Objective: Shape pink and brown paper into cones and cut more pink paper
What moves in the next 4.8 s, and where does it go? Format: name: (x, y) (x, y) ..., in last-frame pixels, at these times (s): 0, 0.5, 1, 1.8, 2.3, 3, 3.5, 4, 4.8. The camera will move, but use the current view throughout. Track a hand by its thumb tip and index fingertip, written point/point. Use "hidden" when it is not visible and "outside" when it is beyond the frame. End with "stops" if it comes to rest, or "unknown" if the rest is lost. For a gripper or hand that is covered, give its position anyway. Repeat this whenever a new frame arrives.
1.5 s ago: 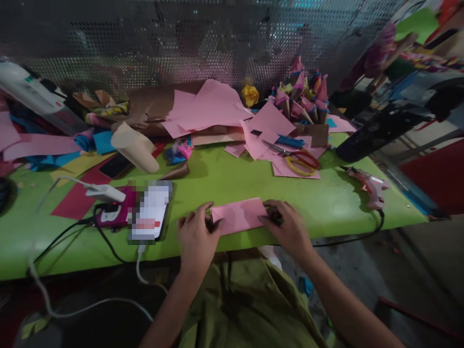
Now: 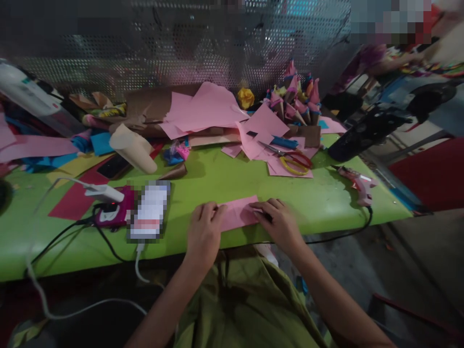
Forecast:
pink square paper sheet: (238, 214) (235, 211) (236, 211) (235, 214) (235, 214) (236, 204) (237, 158) (234, 161) (233, 157)
left hand: (214, 216)/(223, 207) (238, 243)/(244, 219) (223, 243)/(232, 221) (211, 249)/(221, 227) (212, 240)/(216, 219) (228, 185)/(225, 172) (228, 159)/(224, 154) (218, 152)/(214, 150) (220, 152)/(216, 155)
right hand: (255, 210)/(248, 207) (261, 214)/(252, 203) (255, 241)/(245, 223) (260, 238)/(252, 222) (262, 210)/(261, 194) (250, 189)/(251, 192) (260, 150)/(262, 153) (252, 153)/(251, 143) (250, 152)/(249, 144)

